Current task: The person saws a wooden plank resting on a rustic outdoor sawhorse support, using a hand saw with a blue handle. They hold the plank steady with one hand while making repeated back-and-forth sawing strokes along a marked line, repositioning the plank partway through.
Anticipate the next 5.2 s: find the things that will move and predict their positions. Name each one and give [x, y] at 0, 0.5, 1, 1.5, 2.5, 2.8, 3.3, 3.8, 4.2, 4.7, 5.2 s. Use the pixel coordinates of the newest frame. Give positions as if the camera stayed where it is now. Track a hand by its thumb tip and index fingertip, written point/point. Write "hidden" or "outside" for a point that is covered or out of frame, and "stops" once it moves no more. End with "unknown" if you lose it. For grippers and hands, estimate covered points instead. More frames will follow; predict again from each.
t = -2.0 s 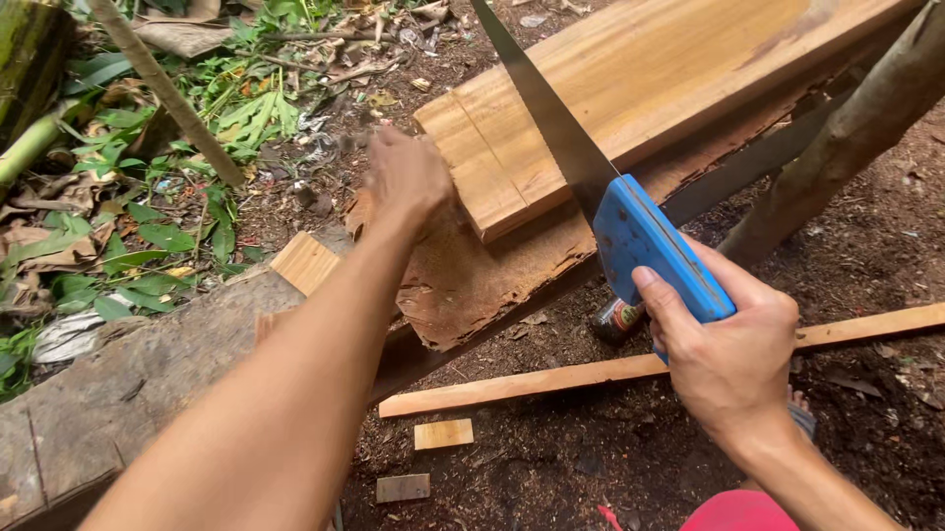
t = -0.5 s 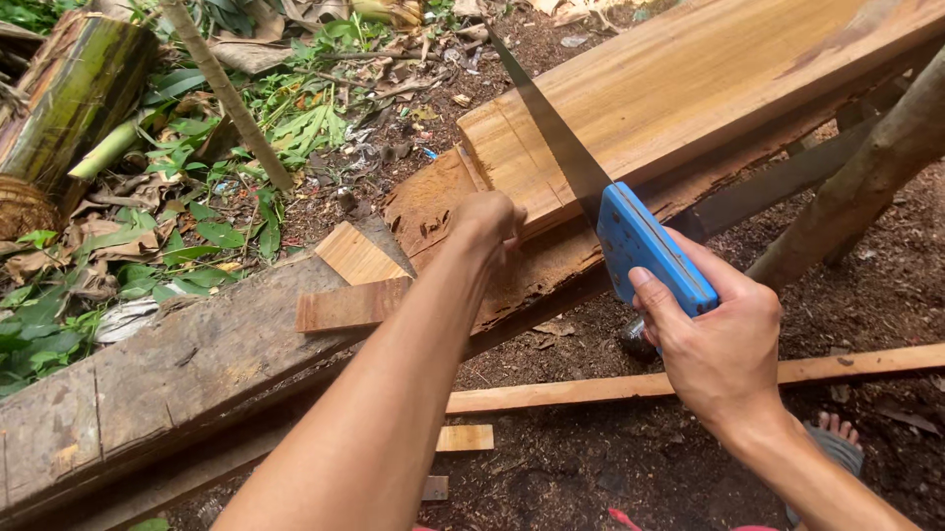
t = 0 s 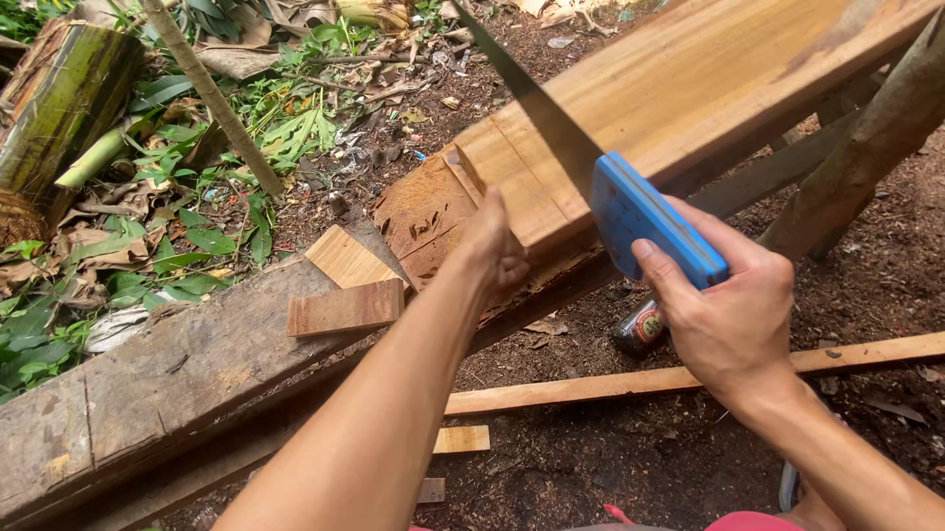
hand saw with blue handle: [591, 165] [623, 114] [602, 107] [596, 100] [596, 106] [597, 108] [591, 105] [590, 104] [602, 117] [581, 149] [566, 176]
wide light-brown wooden plank: [687, 100] [694, 80] [749, 83] [752, 71] [751, 76] [748, 76] [745, 84] [745, 85] [748, 80] [730, 92] [720, 87]
left hand: [488, 190]/[519, 229] [470, 163]/[511, 221] [456, 164]/[475, 214] [442, 157]/[467, 213] [445, 156]/[459, 209] [449, 156]/[470, 205] [444, 158]/[465, 210] [445, 158]/[468, 210] [462, 169]/[479, 212] [457, 168]/[487, 214] [465, 168]/[493, 214]
right hand: [641, 248]/[656, 198] [660, 201]/[673, 156] [637, 202]/[654, 156] [627, 195]/[645, 148] [628, 204]/[644, 156] [630, 203]/[645, 155] [624, 200]/[643, 152] [622, 206]/[636, 159] [632, 215]/[649, 168] [619, 242]/[633, 198] [608, 258]/[621, 213]

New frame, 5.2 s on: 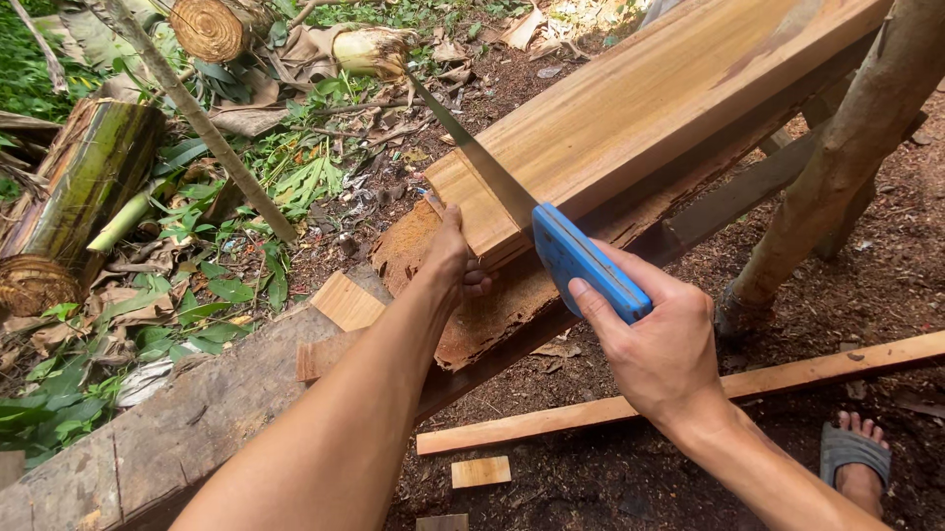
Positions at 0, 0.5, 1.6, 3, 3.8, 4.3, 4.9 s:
hand saw with blue handle: [527, 209] [536, 226] [534, 229] [542, 244] [539, 244] [552, 266] [554, 262]
left hand: [447, 205]/[481, 245] [450, 206]/[475, 252] [517, 251]/[457, 154] [518, 238]/[456, 151] stops
right hand: [577, 286]/[587, 239] [581, 293]/[591, 249] [570, 293]/[568, 229] [582, 308]/[585, 243] [588, 318]/[591, 257] [606, 345]/[606, 273] [610, 349]/[613, 277]

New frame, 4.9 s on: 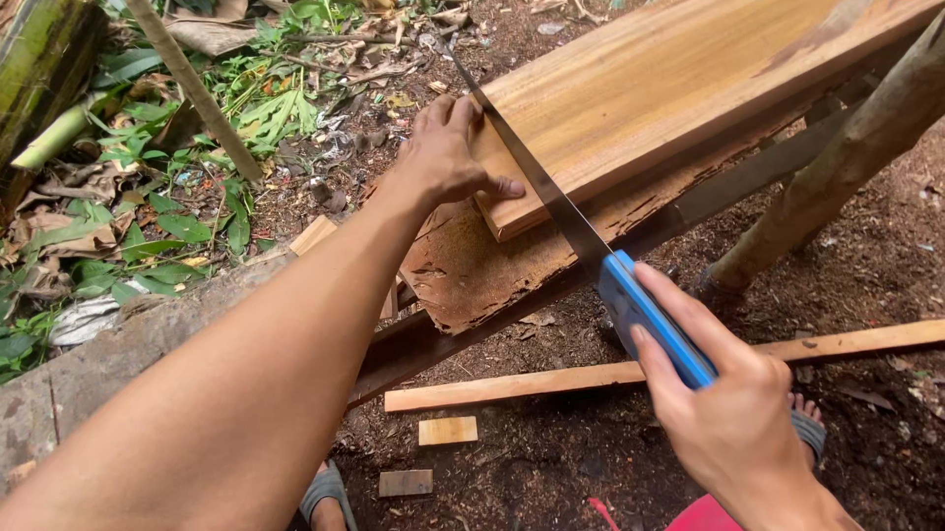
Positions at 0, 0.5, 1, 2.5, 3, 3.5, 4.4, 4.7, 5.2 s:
hand saw with blue handle: [585, 239] [549, 185] [564, 204] [553, 180] [562, 199] [579, 231] [555, 195] [586, 246] [574, 224]
right hand: [635, 338]/[649, 262] [594, 263]/[600, 198] [614, 289]/[619, 225] [593, 259]/[597, 195] [608, 284]/[617, 219] [634, 335]/[653, 260] [596, 273]/[603, 206] [645, 355]/[662, 278] [632, 327]/[646, 249]

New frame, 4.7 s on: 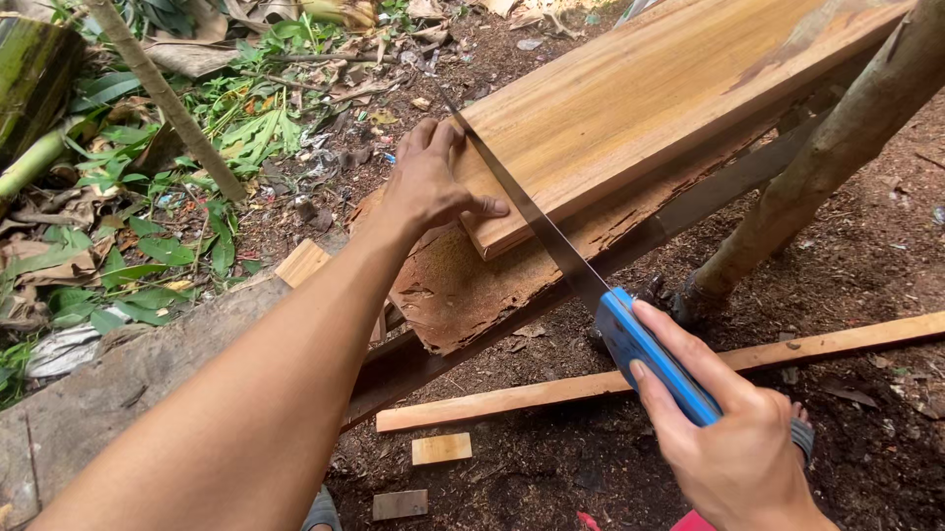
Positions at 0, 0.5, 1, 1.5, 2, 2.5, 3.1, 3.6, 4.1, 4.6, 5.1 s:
hand saw with blue handle: [573, 265] [560, 245] [526, 202] [529, 204] [543, 220] [565, 256] [569, 252] [562, 247] [561, 232] [559, 228] [573, 255]
left hand: [506, 216]/[455, 127] [506, 212]/[448, 118] [500, 214]/[445, 122] [502, 209]/[443, 112] [506, 211]/[449, 117] [508, 212]/[450, 117] [504, 206]/[456, 125] [504, 202]/[446, 113] [505, 204]/[451, 123] [507, 208]/[459, 127] [510, 209]/[450, 116]
right hand: [635, 370]/[648, 294] [621, 344]/[631, 267] [574, 277]/[575, 211] [578, 280]/[582, 217] [594, 300]/[599, 236] [626, 352]/[633, 276] [636, 360]/[642, 279] [616, 333]/[621, 268] [605, 310]/[611, 241] [600, 294]/[605, 229] [638, 360]/[643, 274]

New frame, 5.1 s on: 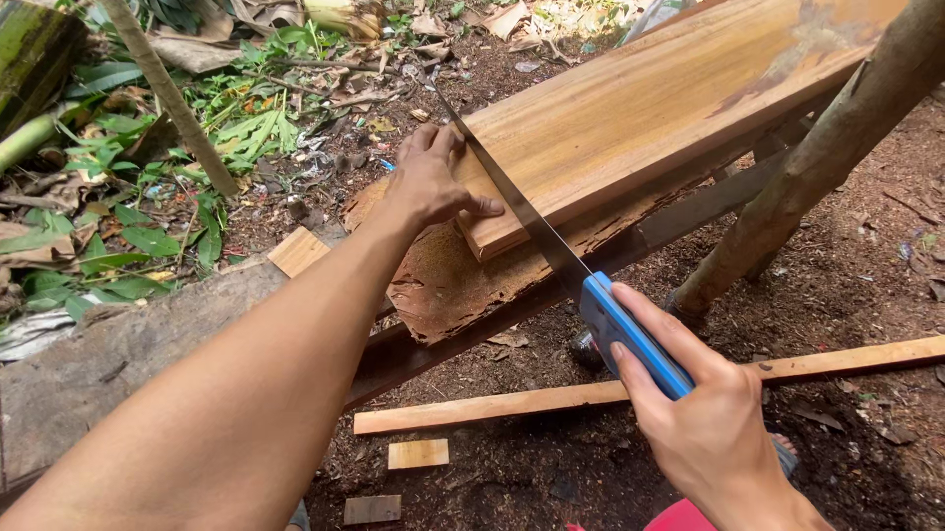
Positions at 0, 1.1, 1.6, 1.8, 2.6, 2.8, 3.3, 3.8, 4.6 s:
hand saw with blue handle: [561, 257] [543, 235] [535, 217] [561, 257] [562, 260] [527, 213] [547, 235] [564, 266] [533, 220]
right hand: [619, 358]/[626, 277] [588, 325]/[594, 257] [579, 293]/[582, 231] [614, 351]/[622, 277] [610, 346]/[619, 276] [570, 288]/[577, 226] [591, 315]/[599, 250] [617, 360]/[627, 287] [573, 293]/[578, 227]

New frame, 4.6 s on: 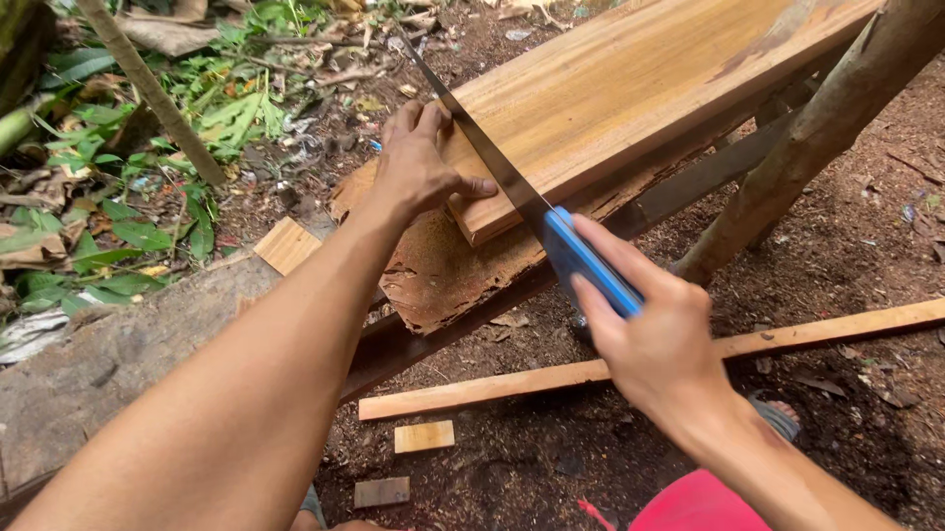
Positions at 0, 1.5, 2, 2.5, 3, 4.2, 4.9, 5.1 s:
hand saw with blue handle: [534, 208] [518, 182] [524, 195] [557, 240] [559, 245] [528, 199] [525, 206] [564, 254]
left hand: [495, 197]/[444, 114] [494, 197]/[447, 114] [496, 196]/[447, 108] [498, 195]/[445, 113] [494, 193]/[446, 115] [494, 180]/[448, 117] stops
right hand: [576, 281]/[580, 215] [559, 249]/[563, 182] [566, 269]/[572, 206] [603, 323]/[613, 249] [612, 335]/[620, 264] [573, 279]/[581, 214] [569, 288]/[573, 221] [615, 345]/[625, 272]

